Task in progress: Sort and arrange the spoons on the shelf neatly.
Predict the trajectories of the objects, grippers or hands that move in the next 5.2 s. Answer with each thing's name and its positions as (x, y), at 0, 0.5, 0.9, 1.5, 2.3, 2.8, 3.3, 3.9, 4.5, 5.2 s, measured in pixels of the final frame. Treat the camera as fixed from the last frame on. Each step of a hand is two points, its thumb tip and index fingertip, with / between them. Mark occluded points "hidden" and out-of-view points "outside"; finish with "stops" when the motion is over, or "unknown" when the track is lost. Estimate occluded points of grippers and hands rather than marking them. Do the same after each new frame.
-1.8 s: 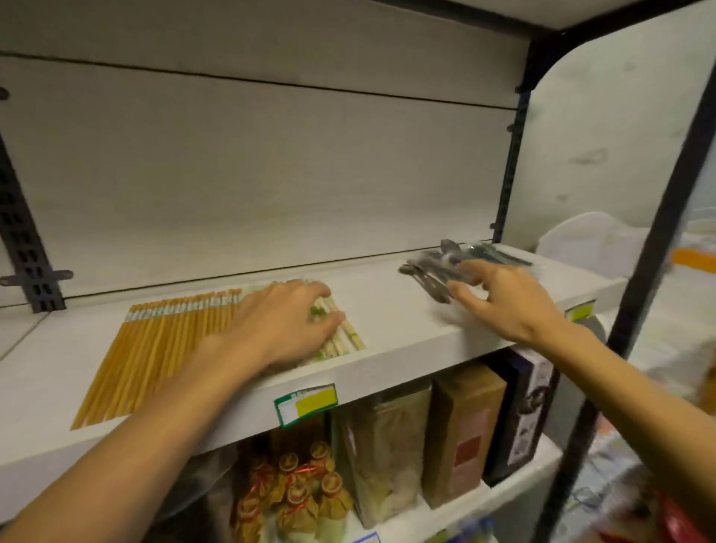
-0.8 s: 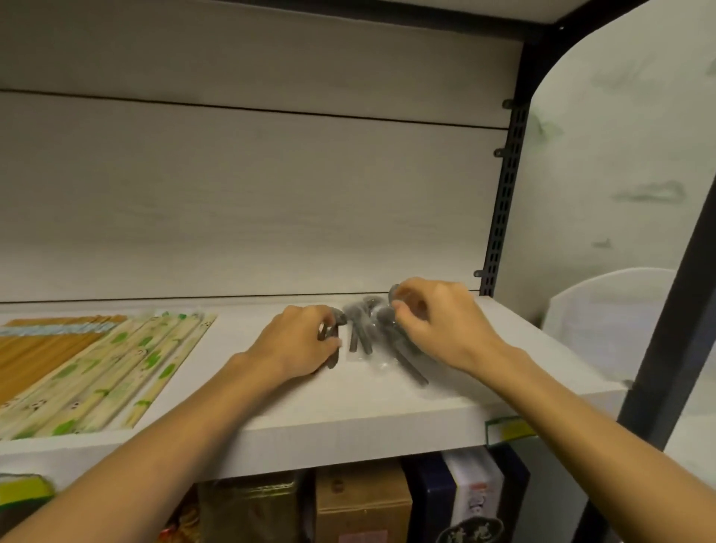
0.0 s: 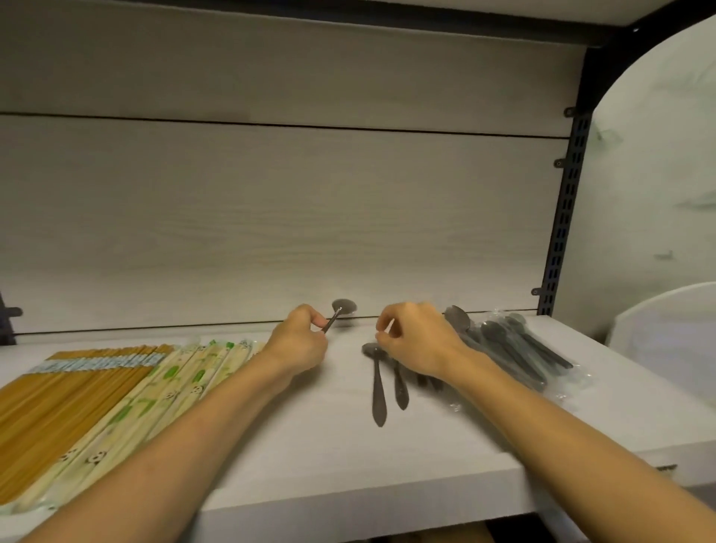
metal spoon with patterned handle: (332, 319) (328, 306) (342, 319) (366, 333) (343, 312) (358, 321) (366, 327) (341, 309) (355, 316) (361, 325)
metal spoon with patterned handle: (377, 383) (392, 372) (376, 321) (364, 331) hidden hidden hidden hidden hidden hidden
metal spoon with patterned handle: (398, 376) (398, 376) (398, 376) (398, 376) (397, 352) (386, 325) (376, 323) hidden hidden hidden
left hand: (318, 332)/(325, 325) (324, 317)/(326, 326) (354, 330)/(353, 328) (375, 343)/(381, 330) (334, 327)/(349, 327) (364, 331)/(368, 323) (372, 340)/(377, 323) (348, 326)/(353, 316) (363, 336)/(364, 317) (369, 341)/(369, 324)
right hand: (377, 332)/(376, 332) (367, 357)/(369, 341) (370, 316)/(367, 304) (363, 324)/(365, 320) (389, 358)/(394, 339) (376, 318)/(374, 309) (368, 323)/(371, 317) (438, 279)/(438, 276) (468, 336)/(472, 330) (450, 337)/(465, 341)

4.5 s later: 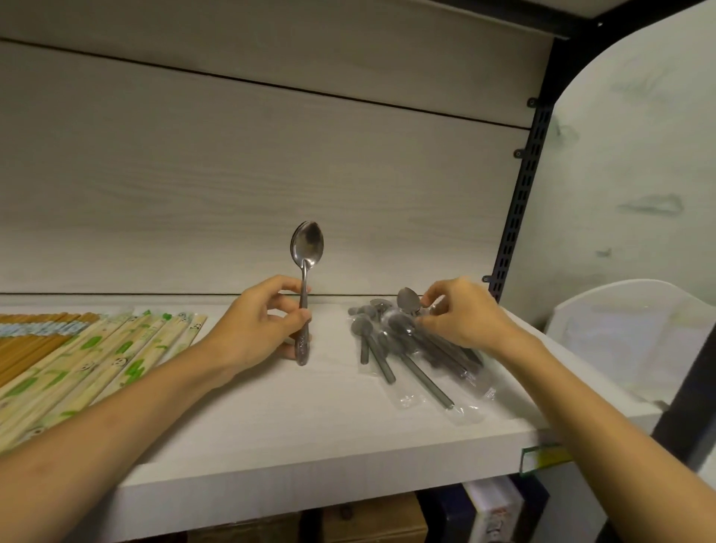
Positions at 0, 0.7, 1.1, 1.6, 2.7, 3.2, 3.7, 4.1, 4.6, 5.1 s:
metal spoon with patterned handle: (304, 291) (309, 300) (313, 302) (312, 302) (308, 302) (306, 298) (295, 295) (318, 297) (316, 294) (272, 265)
metal spoon with patterned handle: hidden hidden (404, 313) (411, 306) (409, 297) (372, 266) (347, 267) (322, 285) (321, 287) hidden
metal spoon with patterned handle: hidden hidden hidden hidden hidden (364, 268) (326, 314) stops
left hand: (309, 312)/(312, 292) (315, 317)/(317, 300) (317, 318)/(321, 302) (318, 317)/(319, 301) (313, 317)/(314, 301) (312, 312)/(314, 301) (305, 309)/(302, 295) (323, 307)/(326, 289) (321, 307)/(326, 285) (281, 282)/(283, 261)
right hand: (416, 317)/(422, 311) (400, 318)/(415, 322) (394, 328)/(415, 322) (411, 311)/(425, 316) (418, 305)/(413, 313) (371, 261)/(382, 282) (346, 268)/(344, 275) (312, 293)/(321, 296) (311, 295)/(319, 307) (340, 260)/(351, 270)

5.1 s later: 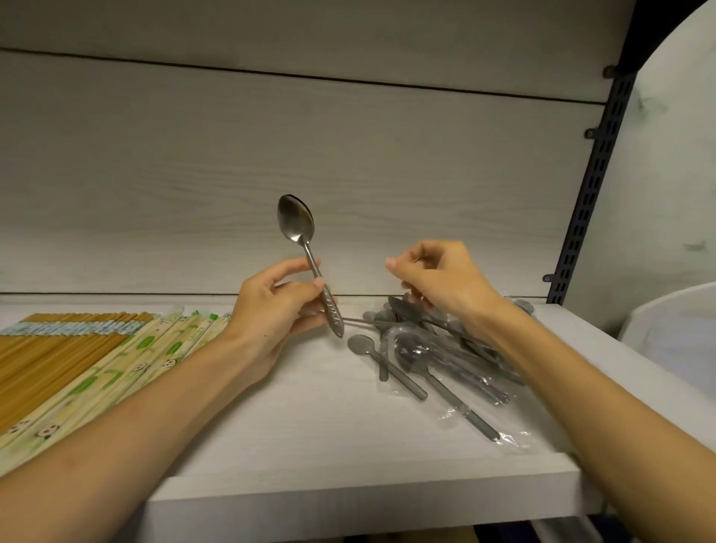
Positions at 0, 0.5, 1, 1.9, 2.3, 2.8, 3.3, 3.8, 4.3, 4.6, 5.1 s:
metal spoon with patterned handle: (313, 266) (300, 274) (330, 284) (338, 285) (329, 289) (345, 295) (350, 296) (354, 290) (356, 289) (355, 284) (333, 282)
metal spoon with patterned handle: (367, 325) (356, 316) (349, 293) (345, 284) hidden hidden hidden hidden hidden hidden hidden
metal spoon with patterned handle: hidden hidden hidden hidden hidden (439, 330) (375, 295) (365, 285) (358, 288) hidden hidden
left hand: (323, 284)/(324, 263) (305, 286)/(307, 268) (343, 301)/(336, 280) (349, 299)/(342, 278) (343, 304)/(338, 283) (352, 308)/(351, 285) (358, 311)/(353, 282) (365, 307)/(360, 278) (365, 307)/(360, 280) (369, 309)/(360, 279) (345, 299)/(341, 270)
right hand: (384, 260)/(396, 272) (363, 326)/(368, 328) (351, 297)/(359, 291) (339, 310)/(352, 317) (372, 271)/(382, 274) (445, 334)/(445, 336) (372, 306)/(370, 301) (358, 294)/(359, 296) (354, 293)/(364, 295) (360, 285)/(367, 289) (437, 315)/(444, 320)

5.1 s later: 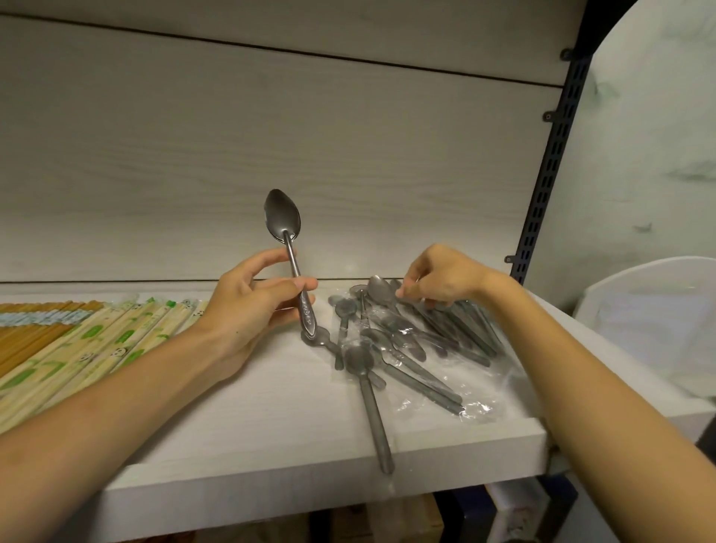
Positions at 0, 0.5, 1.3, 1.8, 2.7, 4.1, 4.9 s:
metal spoon with patterned handle: (293, 264) (320, 276) (331, 271) (335, 251) (322, 267) (333, 275) (298, 256)
metal spoon with patterned handle: (403, 313) (395, 316) (394, 267) (359, 261) hidden hidden hidden
metal spoon with patterned handle: hidden hidden hidden hidden (417, 315) (344, 272) hidden
left hand: (305, 281)/(302, 252) (329, 292)/(329, 266) (342, 291)/(333, 269) (344, 272)/(342, 241) (331, 282)/(329, 258) (343, 289)/(339, 260) (317, 273)/(305, 245)
right hand: (400, 296)/(408, 300) (377, 302)/(395, 310) (389, 255)/(387, 258) (353, 242)/(352, 238) (398, 260)/(403, 260) (337, 268)/(339, 274) (355, 265)/(362, 267)

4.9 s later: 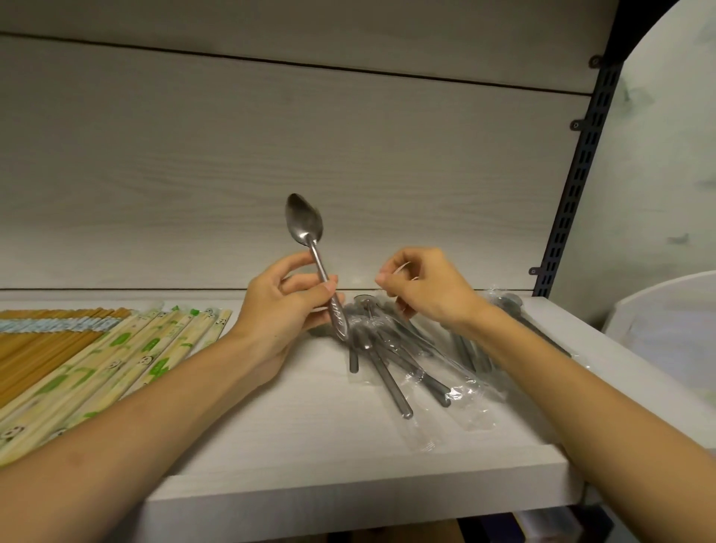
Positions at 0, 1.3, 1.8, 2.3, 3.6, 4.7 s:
metal spoon with patterned handle: (320, 268) (350, 311) (346, 301) (349, 287) (267, 334) hidden
metal spoon with patterned handle: hidden (401, 334) (400, 265) (370, 272) hidden hidden
left hand: (339, 285)/(327, 256) (364, 327)/(358, 301) (363, 316)/(354, 289) (365, 305)/(354, 270) (274, 340)/(266, 328) (277, 322)/(276, 300)
right hand: (376, 277)/(383, 279) (375, 326)/(390, 321) (400, 258)/(394, 264) (358, 270)/(363, 268) (348, 262)/(354, 266) (430, 296)/(432, 272)

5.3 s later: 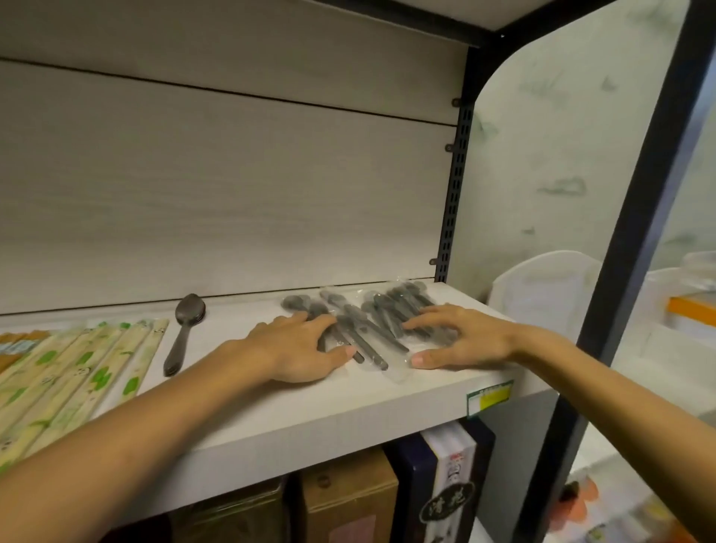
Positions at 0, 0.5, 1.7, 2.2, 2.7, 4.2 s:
plastic-wrapped gray spoons: (371, 319) (371, 309) (341, 302) (339, 299) (342, 301) (351, 301)
left hand: (355, 348)/(338, 316) (359, 325)/(359, 308) (319, 350)/(311, 321) (295, 323)/(292, 314) (262, 325)/(282, 302) (267, 324)/(260, 335)
right hand: (410, 357)/(397, 325) (373, 331)/(358, 305) (328, 331)/(312, 303) (299, 346)/(300, 333) (299, 349)/(291, 328) (291, 366)/(277, 348)

